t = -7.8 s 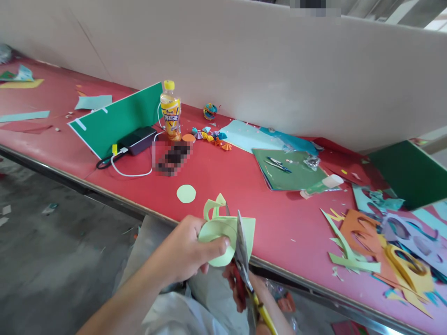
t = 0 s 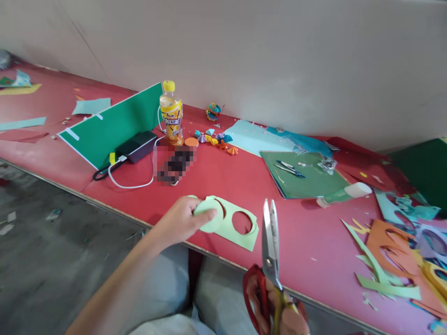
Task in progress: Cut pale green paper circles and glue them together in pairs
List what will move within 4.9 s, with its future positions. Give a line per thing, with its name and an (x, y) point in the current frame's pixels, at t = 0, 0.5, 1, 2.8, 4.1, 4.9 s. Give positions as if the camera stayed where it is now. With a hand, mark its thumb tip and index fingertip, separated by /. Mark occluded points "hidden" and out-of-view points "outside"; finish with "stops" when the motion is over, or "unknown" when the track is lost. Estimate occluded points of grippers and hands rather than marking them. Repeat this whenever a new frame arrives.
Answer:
large scissors with red and yellow handles: hidden (284, 267) (343, 274) (284, 228) (281, 224) (281, 224)
pale green paper sheet with round cutouts: (230, 221) (230, 221) (231, 219) (388, 246) stops
stack of pale green paper circles: (192, 197) (192, 197) (192, 197) (192, 197) (201, 208) (199, 209)
stack of pale green paper circles: (209, 215) (209, 179) (206, 178) (206, 178) (206, 178) (216, 173)
left hand: (216, 212)/(203, 224) (211, 178)/(204, 182) (236, 262)/(242, 225) (212, 227)/(210, 202) (206, 201)/(202, 199) (222, 185)/(218, 173)

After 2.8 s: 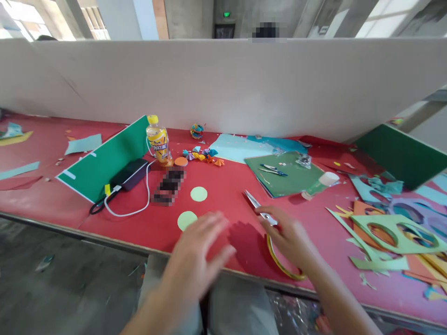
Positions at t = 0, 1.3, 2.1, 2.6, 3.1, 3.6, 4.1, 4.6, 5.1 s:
stack of pale green paper circles: (186, 221) (198, 223) stops
stack of pale green paper circles: (199, 194) (199, 194) (208, 187) (228, 190) (214, 186) (223, 189) (222, 187) stops
left hand: (210, 238)/(204, 215) (202, 215)/(199, 214) (215, 197)/(210, 186) (234, 188)/(232, 189) (221, 177)/(215, 185) (229, 184)/(226, 185) (226, 183)/(217, 189) (224, 181)/(217, 189) (223, 179)/(217, 187)
right hand: (265, 216)/(259, 211) (228, 195)/(225, 198) (229, 192)/(228, 191) (233, 185)/(234, 191) (227, 178)/(228, 176) (229, 181)/(230, 188) (230, 180)/(233, 190) (233, 176)/(233, 176) (237, 174)/(234, 177)

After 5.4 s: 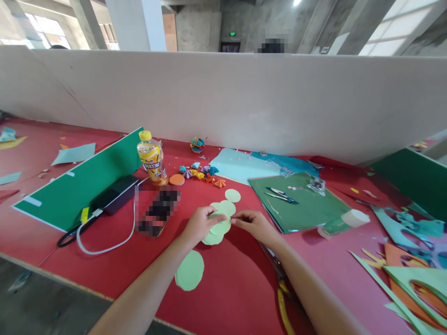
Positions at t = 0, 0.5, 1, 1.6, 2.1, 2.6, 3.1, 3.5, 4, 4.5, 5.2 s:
stack of pale green paper circles: (221, 223) (218, 221) (215, 222) (221, 222) (220, 223) (222, 224) (219, 224) (219, 223) (211, 217) (217, 224) (223, 210)
left hand: (228, 215)/(219, 221) (228, 216)/(219, 221) (227, 213)/(218, 221) (230, 218)/(228, 210) (226, 214)/(219, 213) (231, 223)/(229, 213) (231, 220)/(225, 219) (229, 218)/(225, 217) (219, 212)/(209, 216) (227, 224)/(217, 224) (207, 215)/(204, 213)
right hand: (231, 220)/(230, 223) (239, 205)/(241, 210) (240, 205)/(237, 204) (230, 213)/(233, 222) (229, 215)/(227, 216) (236, 207)/(239, 222) (228, 217)/(228, 222) (237, 207)/(236, 201) (232, 214)/(229, 209) (225, 224)/(227, 230) (228, 214)/(227, 201)

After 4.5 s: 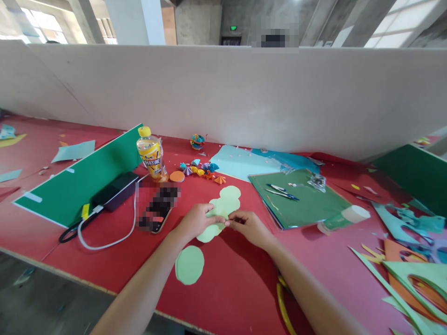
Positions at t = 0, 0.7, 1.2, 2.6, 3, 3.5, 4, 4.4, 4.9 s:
stack of pale green paper circles: (189, 265) (189, 265) (189, 265) (189, 271) (187, 281) (204, 329) (195, 268) (212, 269) (218, 285)
stack of pale green paper circles: (217, 220) (223, 206) (221, 209) (230, 202) stops
left hand: (227, 220)/(217, 220) (207, 211)/(204, 209) (210, 207)/(208, 210) (196, 243)/(199, 227) (177, 305)/(181, 257) (155, 314)/(172, 288) (204, 267)/(199, 238) (217, 273)/(218, 244) (221, 285)/(221, 247)
right hand: (225, 220)/(227, 226) (228, 211)/(227, 198) (230, 209)/(227, 213) (203, 266)/(200, 235) (183, 332)/(187, 269) (216, 333)/(200, 328) (203, 308)/(194, 278) (223, 277)/(219, 255) (227, 277)/(219, 255)

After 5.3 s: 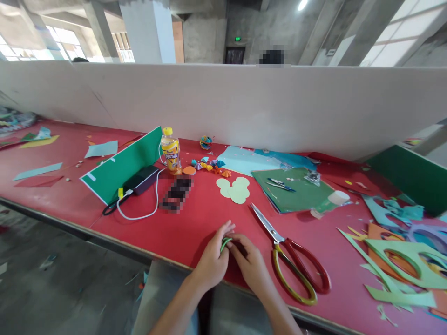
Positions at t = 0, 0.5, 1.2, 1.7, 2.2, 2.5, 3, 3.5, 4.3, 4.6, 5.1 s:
stack of pale green paper circles: (226, 245) (231, 244) (245, 233) (252, 237) (257, 248) (255, 247) (259, 247) (256, 257) (249, 251) (230, 233) (206, 226)
stack of orange and multicolored paper circles: (189, 171) (189, 171) (193, 166) (246, 232) (250, 244) (250, 243) (257, 253) (255, 263) (254, 257) (253, 251) (241, 246)
left hand: (226, 248)/(231, 222) (229, 249)/(232, 235) (208, 164)/(204, 163) (248, 243)/(252, 224) (257, 258)/(255, 231) (259, 250)/(255, 231) (257, 253)/(248, 236) (242, 255)/(251, 249) (246, 267)/(251, 265) (222, 233)/(223, 236) (201, 218)/(201, 218)
right hand: (230, 241)/(224, 236) (235, 245)/(232, 244) (250, 235)/(249, 239) (253, 236)/(251, 230) (257, 244)/(251, 230) (261, 250)/(254, 239) (265, 259)/(255, 242) (266, 265)/(253, 252) (252, 254)/(246, 237) (263, 248)/(255, 233) (245, 241)/(241, 228)

